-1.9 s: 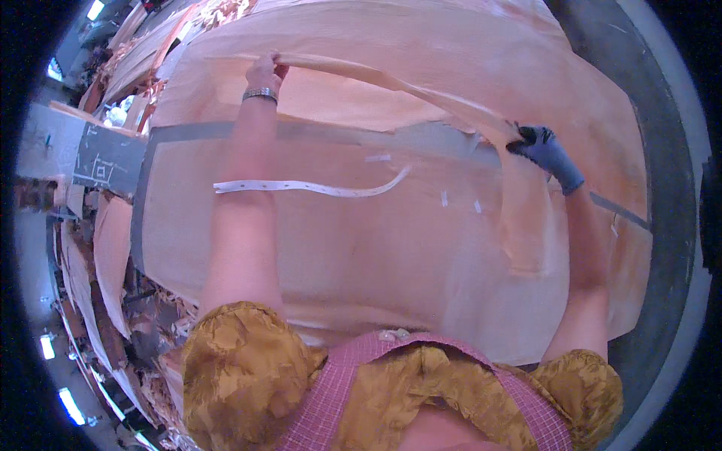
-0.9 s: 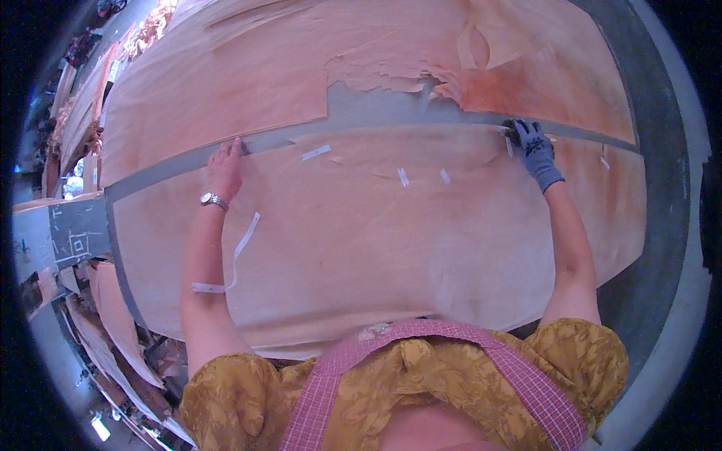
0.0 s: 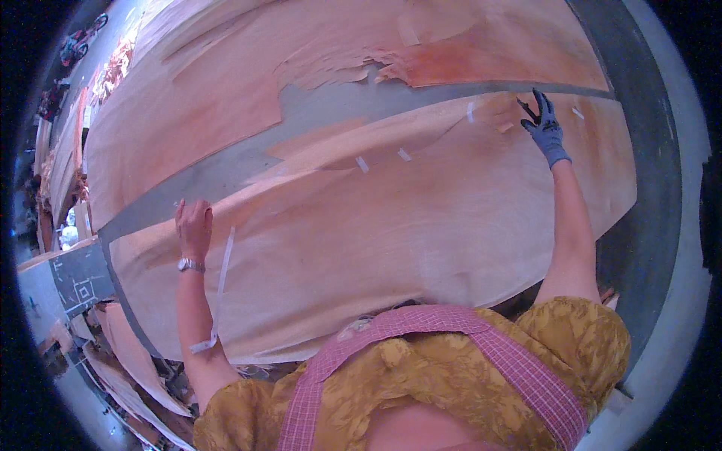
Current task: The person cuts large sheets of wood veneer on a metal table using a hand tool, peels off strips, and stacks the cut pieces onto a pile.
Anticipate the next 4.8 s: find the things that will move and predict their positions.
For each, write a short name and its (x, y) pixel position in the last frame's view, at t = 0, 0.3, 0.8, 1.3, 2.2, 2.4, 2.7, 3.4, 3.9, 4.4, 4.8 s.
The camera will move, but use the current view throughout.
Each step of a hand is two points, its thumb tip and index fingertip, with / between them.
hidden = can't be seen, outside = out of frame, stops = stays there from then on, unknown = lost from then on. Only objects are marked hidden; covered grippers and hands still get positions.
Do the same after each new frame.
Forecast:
large taped veneer sheet: (389, 220) (388, 222) (401, 247) (361, 255) (355, 217) (353, 208) (360, 218) (326, 238) (309, 254) (287, 257) (275, 256)
small hand knife: (523, 106) (511, 99) (555, 170) (567, 181) (295, 272) (290, 249) (293, 249) (273, 220) (230, 248) (185, 226) (172, 234)
left hand: (205, 211)/(204, 210) (210, 242)/(209, 244) (234, 275)/(234, 274) (249, 296)/(245, 285) (143, 286)/(137, 279) (99, 291)/(98, 283) (146, 319)/(160, 305) (201, 302)/(202, 306) (191, 312)/(192, 318) (192, 310)/(190, 306) (240, 282)/(219, 292)
right hand: (524, 118)/(534, 88) (523, 112)/(519, 91) (562, 179)/(566, 169) (570, 192)/(574, 179) (305, 279)/(301, 268) (298, 261)/(294, 248) (297, 258)/(294, 248) (280, 239)/(284, 224) (233, 257)/(252, 250) (202, 248)/(203, 242) (182, 248)/(176, 235)

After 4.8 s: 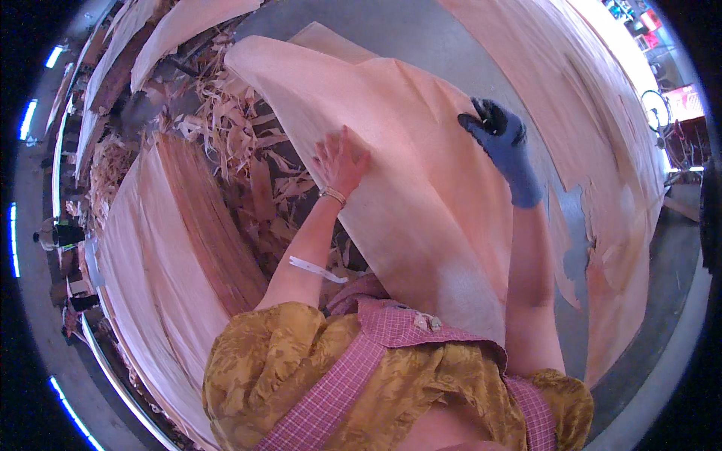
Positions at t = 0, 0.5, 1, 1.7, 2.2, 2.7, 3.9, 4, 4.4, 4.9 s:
large taped veneer sheet: (417, 197) (404, 208) (417, 168) (406, 214) (404, 220) (375, 186) (384, 170) (384, 161) (325, 93) (324, 103)
small hand knife: (478, 107) (431, 157) (356, 193) (300, 262) (146, 237) hidden hidden hidden (230, 102) (237, 100)
long thin bamboo stick: hidden hidden hidden hidden (160, 330) (169, 287) (271, 214) (282, 208) (296, 170) (282, 155)
left hand: (366, 154)/(345, 128) (357, 137)/(343, 118) (357, 148)/(345, 136) (339, 149)/(354, 135) (378, 140)/(390, 120) (349, 139)/(373, 129) (347, 163)/(362, 161) (339, 164)/(354, 163) (326, 53)/(351, 44) (304, 51)/(320, 48)
right hand: (466, 119)/(471, 108) (434, 174)/(446, 150) (363, 201)/(370, 193) (289, 261)/(299, 272) (144, 235)/(141, 236) (154, 213)/(154, 219) (193, 116)/(197, 123) (202, 113)/(203, 124) (229, 95)/(227, 109) (236, 93)/(236, 110)

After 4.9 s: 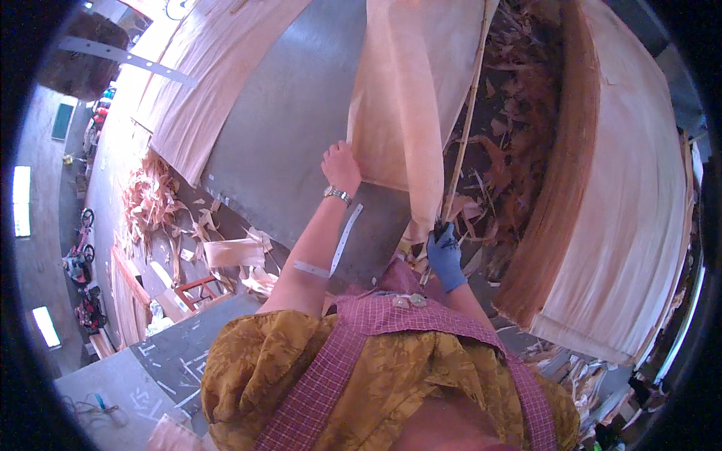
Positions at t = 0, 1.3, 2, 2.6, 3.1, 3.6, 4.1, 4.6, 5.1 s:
large taped veneer sheet: (412, 79) (456, 77) (535, 133) (522, 165) (559, 155) (648, 251) (669, 251) (674, 245) (670, 250)
small hand knife: (439, 228) hidden hidden hidden (562, 282) (629, 392) (652, 364) (660, 347) (650, 341)
long thin bamboo stick: (472, 101) (476, 84) (458, 86) (486, 87) (616, 152) (678, 325) (689, 298) (694, 282) (683, 285)
left hand: (353, 162)/(343, 143) (459, 60)/(456, 43) (550, 249)/(551, 245) (489, 241)/(490, 217) (450, 270)/(443, 258) (478, 251)/(484, 260) (550, 258)/(546, 264) (582, 281)/(579, 285) (582, 286)/(579, 287)
right hand: (432, 234)/(450, 221) (397, 249)/(396, 246) (400, 248)/(389, 249) (424, 244)/(454, 238) (548, 277)/(544, 273) (628, 389)/(629, 378) (649, 360)/(645, 361) (658, 348)/(658, 345) (648, 340)/(647, 339)

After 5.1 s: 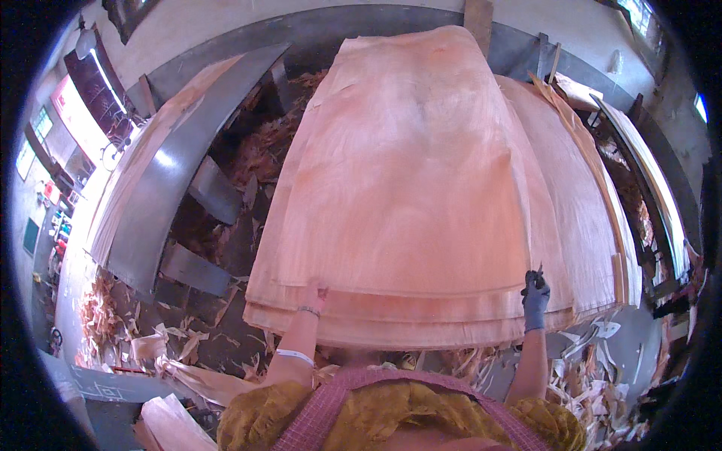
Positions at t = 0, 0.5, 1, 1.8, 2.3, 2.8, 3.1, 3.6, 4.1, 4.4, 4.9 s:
large taped veneer sheet: (406, 158) (392, 163) (386, 160) (383, 185) (376, 247) (374, 257) (373, 262) (384, 246) (425, 185) (401, 169) (401, 169)
small hand knife: (539, 272) (511, 299) (509, 275) (515, 298) (515, 302) (512, 309) (512, 310) (507, 312) (525, 328) (549, 350) (594, 348)
long thin bamboo stick: (513, 163) (516, 179) (512, 170) (509, 189) (507, 208) (504, 218) (511, 233) (519, 236) (522, 215) (539, 222) (583, 228)
left hand: (315, 275)/(316, 278) (290, 296)/(294, 299) (279, 262)/(283, 266) (284, 293)/(286, 294) (268, 299)/(268, 305) (264, 296)/(256, 304) (264, 300)/(261, 303) (261, 300)/(260, 301) (404, 313)/(401, 295) (403, 312)/(398, 300) (377, 318)/(373, 311)
right hand: (532, 273)/(529, 274) (507, 297)/(508, 295) (505, 275)/(503, 280) (509, 301)/(516, 294) (509, 306)/(516, 297) (505, 316)/(511, 306) (504, 312)/(512, 305) (500, 314)/(510, 306) (518, 328)/(519, 335) (544, 348)/(545, 352) (591, 346)/(593, 347)

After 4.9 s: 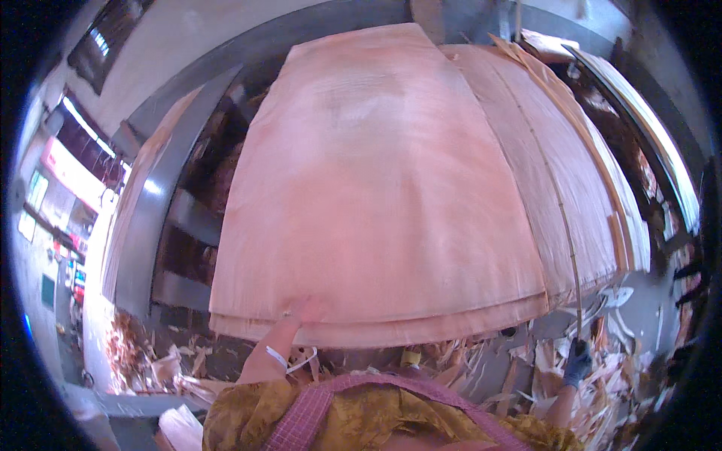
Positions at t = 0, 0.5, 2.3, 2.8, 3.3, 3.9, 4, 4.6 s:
small hand knife: (580, 344) (405, 300) hidden hidden hidden hidden hidden hidden
long thin bamboo stick: (558, 197) (371, 171) (76, 264) (76, 264) (300, 162) (275, 169) (269, 163) (158, 203)
left hand: (318, 317)/(316, 311) (187, 309)/(176, 291) unknown
right hand: (576, 342)/(579, 342) (392, 299)/(394, 308) (46, 223)/(42, 213) (39, 227)/(35, 217) (290, 302)/(298, 298) (266, 308)/(276, 305) (261, 308)/(271, 305) (169, 288)/(170, 289)

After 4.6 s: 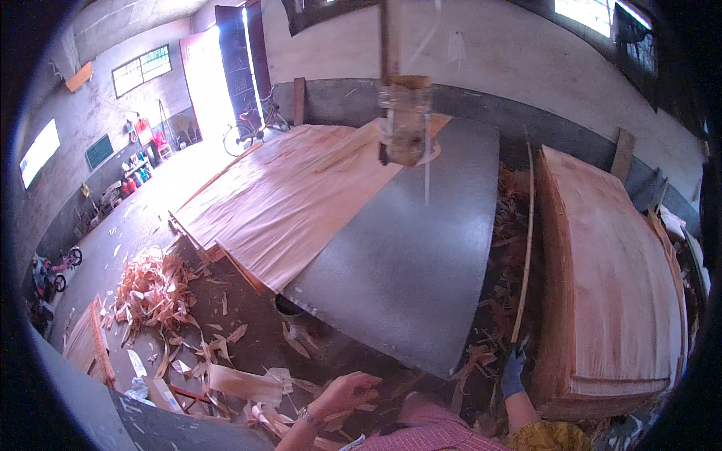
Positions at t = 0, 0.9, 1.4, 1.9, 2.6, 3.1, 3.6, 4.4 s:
small hand knife: hidden hidden hidden hidden hidden (454, 159) (486, 157) (450, 137)
long thin bamboo stick: (531, 231) (444, 224) (558, 239) (609, 237) (556, 162) hidden hidden hidden
small curved veneer scrap: (434, 152) (434, 152) (434, 152) (434, 152) (434, 152) (434, 152) (487, 162) (479, 142)
left hand: (380, 393)/(384, 379) (317, 345)/(321, 340) (414, 356)/(416, 353) (480, 286)/(474, 281) (528, 96)/(511, 70) (496, 101)/(485, 90) (457, 152)/(448, 151) (424, 171)/(419, 172)
right hand: (521, 345)/(517, 347) (436, 316)/(432, 321) (551, 339)/(549, 338) (617, 314)/(617, 316) (562, 204)/(561, 201) (456, 158)/(451, 155) (491, 157)/(487, 157) (455, 138)/(448, 138)

